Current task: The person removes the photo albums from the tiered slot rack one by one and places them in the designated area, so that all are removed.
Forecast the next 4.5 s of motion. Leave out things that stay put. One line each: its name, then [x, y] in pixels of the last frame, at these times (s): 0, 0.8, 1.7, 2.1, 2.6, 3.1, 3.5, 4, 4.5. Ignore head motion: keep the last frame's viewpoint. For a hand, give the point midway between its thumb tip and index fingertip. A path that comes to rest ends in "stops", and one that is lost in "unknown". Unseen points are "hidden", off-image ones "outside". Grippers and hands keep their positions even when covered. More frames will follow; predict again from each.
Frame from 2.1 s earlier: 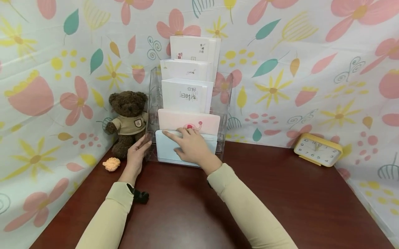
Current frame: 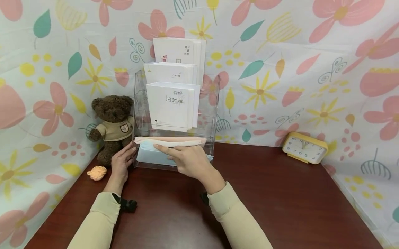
blue whale photo albums: [171, 154] [163, 151] [229, 148] [254, 160] [245, 169] [240, 166] [239, 166] [236, 165] [236, 166]
right hand: [169, 152] [176, 148] [256, 139] [279, 149] [268, 157] [261, 154] [259, 155] [257, 154] [255, 156]

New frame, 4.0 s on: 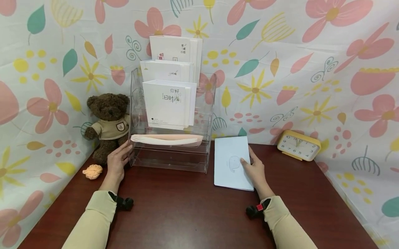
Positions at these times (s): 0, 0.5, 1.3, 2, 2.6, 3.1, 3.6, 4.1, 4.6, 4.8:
blue whale photo albums: [233, 163] [232, 163] [231, 164] [230, 164] [226, 167] stops
right hand: [252, 152] [251, 154] [249, 157] [251, 157] [233, 144] [209, 142] [172, 140] [162, 143] [165, 145] [165, 149]

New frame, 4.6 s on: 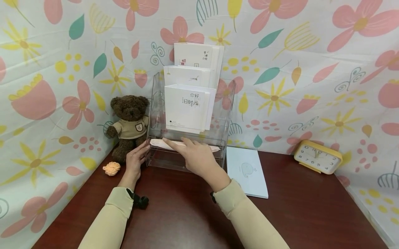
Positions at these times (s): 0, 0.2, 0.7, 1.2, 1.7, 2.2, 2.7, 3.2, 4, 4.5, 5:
pink elephant photo albums: [183, 145] [183, 147] [184, 151] [185, 151] [194, 143] [253, 138] [290, 153] [294, 161] [292, 183] [292, 179] [294, 178]
right hand: [182, 147] [182, 151] [180, 159] [185, 157] [222, 145] [281, 139] [316, 149] [319, 155] [310, 174] stops

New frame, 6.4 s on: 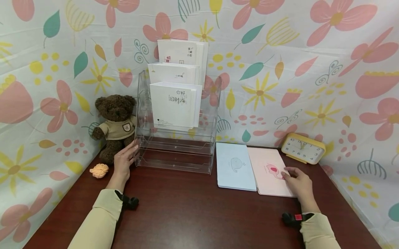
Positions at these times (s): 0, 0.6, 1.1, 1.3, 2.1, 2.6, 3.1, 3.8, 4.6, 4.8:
pink elephant photo albums: [271, 171] [257, 175] stops
white photo albums with black lettering: [175, 106] [175, 106] [175, 106] [175, 106] [174, 106] [172, 108] [171, 110] [170, 113] [168, 124] [166, 125]
right hand: [291, 171] [291, 162] [251, 139] [233, 126] [184, 93] [181, 99] [181, 105] [180, 112] [182, 124] [181, 128]

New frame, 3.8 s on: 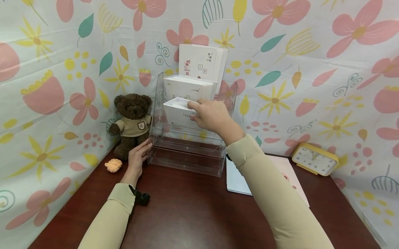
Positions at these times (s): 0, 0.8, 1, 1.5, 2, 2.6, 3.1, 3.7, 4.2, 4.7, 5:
white photo albums with black lettering: [186, 114] [184, 125] [183, 126] [180, 144] [186, 162] [184, 179] [182, 192] [181, 209] [180, 209] [180, 203] [179, 203]
right hand: [197, 114] [199, 125] [198, 129] [199, 148] [207, 162] [204, 175] [201, 183] [194, 185] [195, 186] [196, 181] [195, 181]

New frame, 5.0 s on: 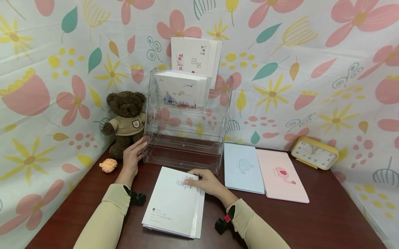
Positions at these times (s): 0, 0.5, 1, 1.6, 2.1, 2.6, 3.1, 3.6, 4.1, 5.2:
right hand: [191, 180] [190, 181] [190, 182] [189, 182] [189, 181] [189, 178] [186, 166] [190, 93] [184, 81] [184, 80]

